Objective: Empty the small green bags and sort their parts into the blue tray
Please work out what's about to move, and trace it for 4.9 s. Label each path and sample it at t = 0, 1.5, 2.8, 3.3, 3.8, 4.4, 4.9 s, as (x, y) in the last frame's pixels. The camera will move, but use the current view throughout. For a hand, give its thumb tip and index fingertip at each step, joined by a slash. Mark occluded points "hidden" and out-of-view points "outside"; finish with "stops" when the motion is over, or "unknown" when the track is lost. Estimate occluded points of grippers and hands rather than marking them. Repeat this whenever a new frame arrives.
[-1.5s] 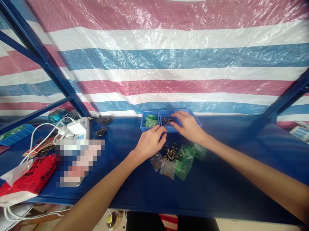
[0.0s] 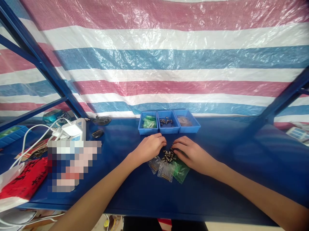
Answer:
left hand: (166, 142)/(165, 145) (178, 144)/(177, 148) (175, 145)/(177, 141) (176, 142)/(176, 144) (177, 143)/(172, 148) (163, 138)/(165, 137) (165, 143)/(166, 143)
right hand: (176, 151)/(171, 150) (178, 146)/(176, 146) (178, 144)/(178, 146) (180, 145)/(175, 140) (179, 144)/(177, 144) (177, 135)/(172, 128) (176, 148)/(168, 148)

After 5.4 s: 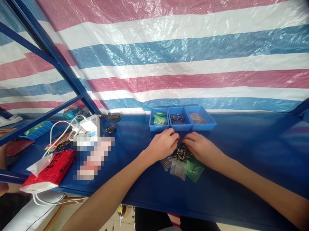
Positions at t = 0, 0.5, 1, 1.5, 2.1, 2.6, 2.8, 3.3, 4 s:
left hand: (178, 140)/(178, 140) (180, 140)/(177, 138) (181, 141)/(180, 139) (181, 141)/(181, 139) (187, 141)/(185, 138) (188, 140)/(187, 137) (192, 146)/(190, 144) (194, 148)/(188, 147) (185, 142)/(185, 141)
right hand: (187, 143)/(182, 144) (190, 143)/(183, 142) (187, 143)/(182, 140) (188, 143)/(183, 143) (188, 138)/(188, 134) (188, 138)/(187, 135) (188, 139)/(188, 135) (187, 142)/(185, 137) (188, 138)/(186, 140)

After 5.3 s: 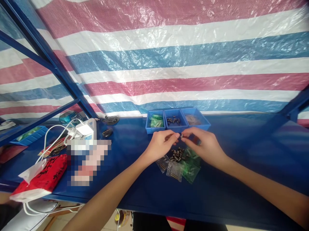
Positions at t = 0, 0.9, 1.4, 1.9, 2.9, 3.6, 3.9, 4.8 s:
small black component: hidden hidden hidden hidden (177, 136) hidden hidden (181, 142)
left hand: (179, 135)/(179, 141) (173, 150)/(175, 146) (174, 149)/(178, 146) (175, 146)/(177, 145) (179, 139)/(178, 133) (186, 143)/(180, 142) (186, 144)/(180, 145) (181, 143)/(184, 143)
right hand: (184, 137)/(183, 136) (184, 147)/(179, 148) (184, 149)/(177, 149) (184, 148)/(175, 141) (185, 145)/(178, 137) (186, 143)/(181, 142) (184, 143)/(182, 144) (182, 142)/(182, 145)

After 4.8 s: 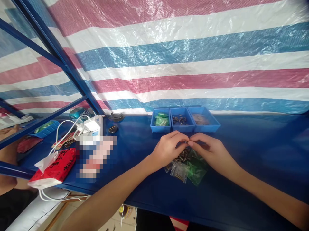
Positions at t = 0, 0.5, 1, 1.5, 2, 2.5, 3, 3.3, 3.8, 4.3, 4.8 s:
left hand: (187, 143)/(190, 143) (188, 143)/(186, 142) (191, 141)/(191, 145) (185, 143)/(187, 139) (187, 145)/(188, 142) (190, 145)/(192, 145) (191, 147)/(192, 146) (192, 146)/(193, 145) (189, 143)/(190, 141) (175, 135)/(177, 133) (184, 150)/(182, 150)
right hand: (189, 142)/(188, 144) (193, 145)/(187, 142) (194, 145)/(189, 146) (191, 147)/(188, 147) (192, 144)/(190, 147) (193, 141)/(191, 142) (190, 142)/(189, 142) (190, 141)/(188, 141) (190, 140)/(189, 145) (191, 121)/(188, 116) (191, 146)/(186, 148)

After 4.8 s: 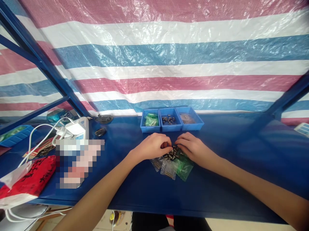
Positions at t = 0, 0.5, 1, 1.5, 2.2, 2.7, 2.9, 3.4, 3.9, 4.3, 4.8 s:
left hand: (173, 149)/(171, 149) (172, 139)/(171, 143) (178, 137)/(175, 144) (177, 140)/(178, 145) (178, 139)/(179, 146) (181, 148)/(179, 146) (181, 147)/(179, 143) (175, 142)/(180, 140) (175, 140)/(178, 137) (180, 142)/(177, 138) (180, 141)/(177, 138)
right hand: (179, 145)/(174, 147) (176, 144)/(173, 145) (177, 144)/(180, 148) (178, 145)/(180, 145) (179, 141)/(178, 140) (179, 143)/(177, 144) (180, 142)/(178, 143) (179, 140)/(176, 141) (181, 140)/(178, 138) (181, 141)/(178, 141) (179, 142)/(176, 143)

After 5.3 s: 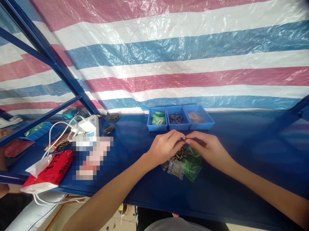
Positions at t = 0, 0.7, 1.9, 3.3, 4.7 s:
small clear bag of metal parts: (165, 166) (165, 166) (165, 161) (173, 144) (191, 145)
left hand: (184, 142)/(184, 139) (183, 135)/(184, 140) (166, 159)/(169, 149) (173, 140)/(172, 140) (185, 137)/(182, 139)
right hand: (186, 140)/(184, 142) (188, 143)/(186, 140) (185, 156)/(180, 155) (187, 154)/(179, 152) (197, 141)/(187, 137)

